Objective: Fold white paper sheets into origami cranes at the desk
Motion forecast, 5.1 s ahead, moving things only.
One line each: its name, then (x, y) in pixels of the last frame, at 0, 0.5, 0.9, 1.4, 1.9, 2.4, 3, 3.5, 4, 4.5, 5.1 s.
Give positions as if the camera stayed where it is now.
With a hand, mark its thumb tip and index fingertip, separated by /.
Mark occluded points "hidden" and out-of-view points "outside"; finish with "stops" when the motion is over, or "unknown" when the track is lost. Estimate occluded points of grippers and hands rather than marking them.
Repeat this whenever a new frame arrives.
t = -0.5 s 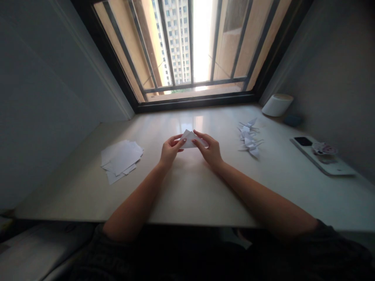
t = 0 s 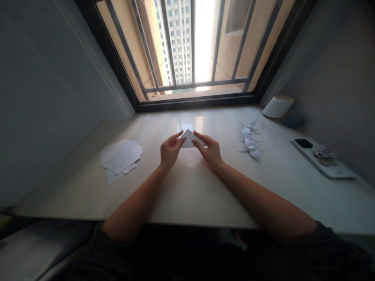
left hand: (186, 139)/(183, 131) (186, 139)/(183, 133) (185, 140)/(184, 134) (186, 142)/(184, 138) (185, 140)/(184, 140) (186, 140)/(184, 145) (183, 138)/(181, 145) (183, 139)/(179, 146) (183, 139)/(180, 146) (191, 143)/(189, 142) (194, 146)/(193, 148)
right hand: (194, 141)/(194, 132) (193, 143)/(193, 134) (193, 143)/(192, 135) (192, 145)/(191, 137) (193, 141)/(198, 131) (189, 144)/(190, 146) (189, 143)/(194, 146) (187, 146)/(190, 152) (188, 145)/(190, 149) (193, 141)/(193, 147) (201, 133)/(201, 143)

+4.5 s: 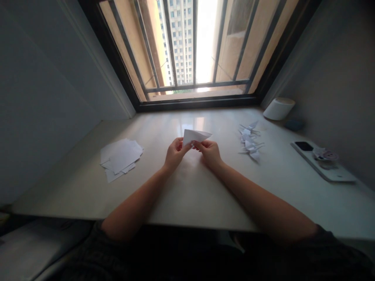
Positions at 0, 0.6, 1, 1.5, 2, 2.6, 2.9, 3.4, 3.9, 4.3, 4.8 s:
white origami paper sheet: (193, 137) (192, 138) (193, 139) (193, 138) (186, 132) (191, 137) (188, 141) (182, 143) (175, 140) (171, 138) (184, 143)
left hand: (191, 144)/(189, 142) (194, 147)/(193, 149) (195, 147)/(194, 150) (196, 147)/(194, 150) (188, 141)/(187, 143) (194, 146)/(193, 145) (189, 141)/(189, 141) (187, 139)/(186, 141) (176, 133)/(175, 134) (170, 131)/(170, 134) (189, 143)/(189, 144)
right hand: (193, 141)/(194, 147) (201, 134)/(201, 144) (208, 130)/(205, 141) (210, 131)/(208, 139) (199, 136)/(194, 140) (198, 139)/(197, 143) (197, 140)/(196, 144) (190, 144)/(192, 148) (192, 143)/(194, 147) (200, 136)/(200, 141) (191, 145)/(191, 148)

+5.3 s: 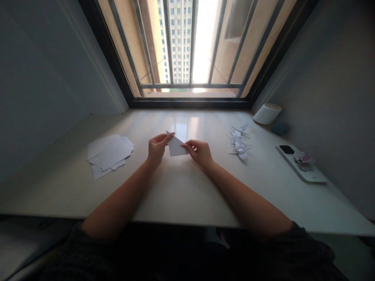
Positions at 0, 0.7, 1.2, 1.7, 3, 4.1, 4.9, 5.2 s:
white origami paper sheet: (176, 146) (180, 140) (177, 139) (180, 135) (184, 136) (182, 135) (183, 134) (181, 131)
left hand: (174, 134)/(174, 136) (178, 137)/(180, 143) (174, 135)/(176, 141) (177, 136)/(180, 142) (172, 135)/(173, 138) (173, 137)/(173, 141) (181, 143)/(179, 142) (174, 136)/(175, 137)
right hand: (182, 145)/(182, 149) (186, 141)/(186, 135) (180, 149)/(179, 143) (183, 144)/(183, 145) (196, 138)/(199, 128) (190, 136)/(191, 136) (193, 135)/(193, 134) (192, 135)/(191, 139)

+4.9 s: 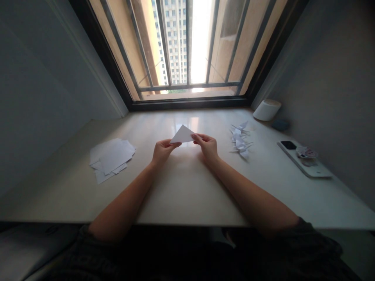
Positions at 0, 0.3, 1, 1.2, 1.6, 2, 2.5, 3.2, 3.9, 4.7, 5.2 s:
white origami paper sheet: (183, 135) (181, 132) (183, 134) (183, 134) (178, 142) (180, 144) (181, 146) (181, 147) (182, 148) stops
left hand: (181, 144)/(180, 143) (174, 137)/(175, 138) (173, 136)/(174, 141) (175, 138)/(174, 140) (177, 140)/(175, 134) (180, 142)/(178, 135) (179, 141)/(177, 135) (180, 142)/(179, 136) (181, 142)/(180, 138) stops
right hand: (193, 135)/(193, 134) (192, 136)/(192, 139) (194, 133)/(194, 140) (194, 134)/(195, 142) (187, 140)/(188, 145) (185, 143)/(184, 138) (185, 144)/(183, 137) (185, 144)/(184, 138) stops

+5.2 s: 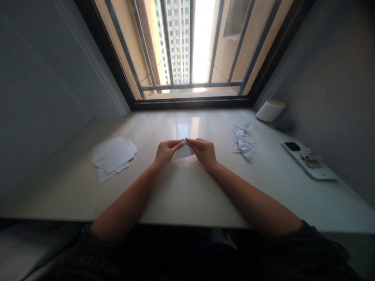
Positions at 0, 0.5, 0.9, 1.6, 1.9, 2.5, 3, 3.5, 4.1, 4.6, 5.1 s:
white origami paper sheet: (184, 150) (184, 140) (189, 142) (184, 140) (184, 140) (187, 139) (187, 137) (188, 139) (190, 141) (187, 141) (188, 136)
left hand: (184, 144)/(183, 140) (178, 138)/(177, 138) (183, 141)/(182, 141) (176, 136)/(174, 142) (176, 137)/(174, 143) (184, 140)/(181, 134) (188, 146)/(188, 148) (190, 147)/(190, 148) (192, 149)/(191, 152) (185, 147)/(182, 149) (184, 143)/(173, 130)
right hand: (188, 143)/(185, 140) (186, 142)/(190, 136) (186, 143)/(185, 141) (185, 143)/(186, 143) (185, 143)/(185, 146) (188, 142)/(188, 145) (189, 141)/(191, 148) (197, 134)/(197, 139) (209, 129)/(207, 134) (190, 141)/(192, 136) (190, 140)/(190, 143)

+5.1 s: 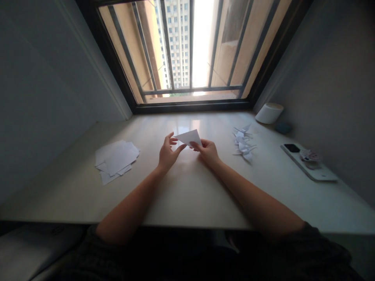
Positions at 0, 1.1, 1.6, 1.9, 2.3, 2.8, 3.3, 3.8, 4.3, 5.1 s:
white origami paper sheet: (190, 138) (186, 141) (183, 143) (181, 148) (190, 136) (182, 137) (179, 138) (179, 137) (186, 139) (183, 139)
left hand: (186, 145)/(175, 133) (176, 136)/(175, 137) (168, 133)/(168, 134) (157, 130)/(158, 131) (179, 138)/(179, 135) (178, 138)/(179, 142) (174, 133)/(182, 139) (174, 134)/(180, 139) (179, 140)/(181, 143) (171, 143)/(171, 142)
right hand: (192, 143)/(192, 146) (183, 151)/(184, 154) (181, 153)/(183, 155) (181, 157)/(183, 159) (188, 145)/(190, 149) (191, 142)/(189, 144) (191, 145)/(190, 146) (189, 146)/(190, 147) (198, 139)/(200, 139) (191, 147)/(189, 142)

